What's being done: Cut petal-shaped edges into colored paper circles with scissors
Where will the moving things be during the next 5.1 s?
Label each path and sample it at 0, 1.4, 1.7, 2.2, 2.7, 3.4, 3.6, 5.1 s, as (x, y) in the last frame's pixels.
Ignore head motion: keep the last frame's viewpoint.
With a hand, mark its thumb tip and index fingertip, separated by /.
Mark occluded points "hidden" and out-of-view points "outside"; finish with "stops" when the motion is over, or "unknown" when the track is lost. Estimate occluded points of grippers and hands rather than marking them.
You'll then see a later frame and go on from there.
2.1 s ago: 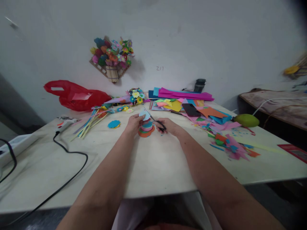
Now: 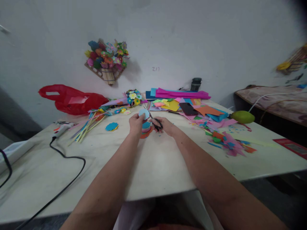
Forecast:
black-handled scissors: (154, 121) (162, 128) (161, 129) (159, 131) stops
light blue paper circle: (144, 114) (142, 122) (143, 124) (143, 127) stops
left hand: (146, 113)/(145, 115) (145, 124)/(142, 123) (145, 128)/(143, 126) (145, 130)/(144, 129) stops
right hand: (151, 121)/(151, 124) (159, 133)/(161, 133) (159, 136)/(160, 134) (159, 137)/(160, 135) (158, 138)/(159, 136) stops

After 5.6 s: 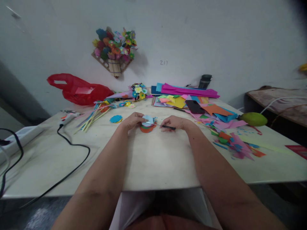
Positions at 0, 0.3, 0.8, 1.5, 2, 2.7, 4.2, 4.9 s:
black-handled scissors: (162, 126) (161, 126) (162, 126) (162, 126) (165, 118) (162, 124) stops
light blue paper circle: (148, 120) (148, 120) (148, 119) (145, 116) (145, 114) (150, 116) (152, 117) (153, 120)
left hand: (148, 122)/(147, 122) (148, 121)/(147, 121) (148, 120)/(147, 121) (147, 116)/(144, 117) (147, 114)/(144, 115) (153, 117)/(149, 119) (156, 118)/(151, 119) (156, 121)/(153, 122)
right hand: (160, 131)/(161, 131) (160, 131)/(161, 131) (160, 132)/(161, 131) (160, 132)/(162, 131) (160, 123)/(163, 121) (156, 121)/(157, 122) (158, 121)/(158, 122) (162, 113)/(161, 114)

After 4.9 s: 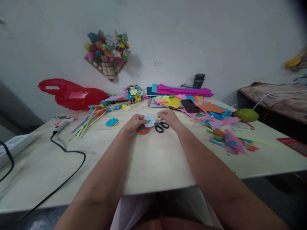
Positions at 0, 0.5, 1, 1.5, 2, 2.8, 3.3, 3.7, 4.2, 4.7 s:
black-handled scissors: (159, 125) (159, 125) (159, 125) (159, 125) (157, 121) (154, 118) stops
light blue paper circle: (149, 121) (150, 122) (149, 120) (143, 115) (141, 113) (140, 111) (140, 112) stops
left hand: (152, 122)/(149, 124) (154, 124)/(151, 124) (153, 120)/(149, 121) (146, 115)/(145, 115) (144, 113)/(142, 113) stops
right hand: (158, 114)/(157, 115) (153, 120)/(154, 120) (153, 119)/(154, 120) (161, 125)/(162, 122) (162, 125)/(160, 122) (151, 118)/(154, 122) (149, 120)/(154, 124) stops

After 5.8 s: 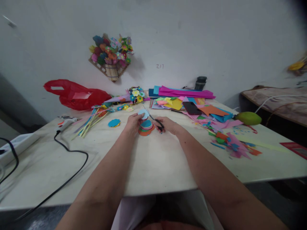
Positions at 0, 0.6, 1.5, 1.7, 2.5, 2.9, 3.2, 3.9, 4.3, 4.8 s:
black-handled scissors: (155, 121) (156, 121) (156, 122) (156, 122) (156, 122) (156, 121) (158, 121) (159, 122) (162, 125) (162, 128)
light blue paper circle: (143, 114) (143, 115) (143, 115) (143, 115) (143, 115) (143, 115) (143, 116) (143, 116) (141, 119) (144, 123)
left hand: (146, 114)/(144, 113) (145, 114)/(144, 112) (145, 115)/(145, 112) (144, 115)/(145, 113) (145, 115)/(145, 114) (145, 115)/(145, 114) (144, 116)/(145, 114) (144, 116)/(143, 115) (142, 118)/(143, 116) (144, 124)/(145, 122)
right hand: (151, 122)/(155, 126) (151, 122)/(155, 126) (151, 122)/(155, 126) (151, 122)/(155, 126) (151, 122)/(155, 126) (151, 122)/(155, 126) (155, 122)/(156, 127) (156, 124)/(161, 128) (161, 129)/(160, 129) (160, 134)/(159, 133)

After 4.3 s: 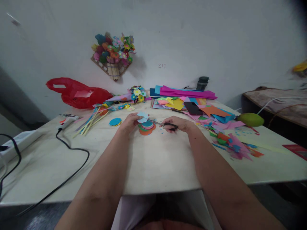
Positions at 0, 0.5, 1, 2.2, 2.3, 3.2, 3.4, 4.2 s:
light blue paper circle: (142, 118) (145, 122) stops
left hand: (143, 118)/(144, 115) (145, 123)/(146, 122) stops
right hand: (162, 129)/(161, 129) (161, 133)/(160, 132) (160, 134)/(159, 133) stops

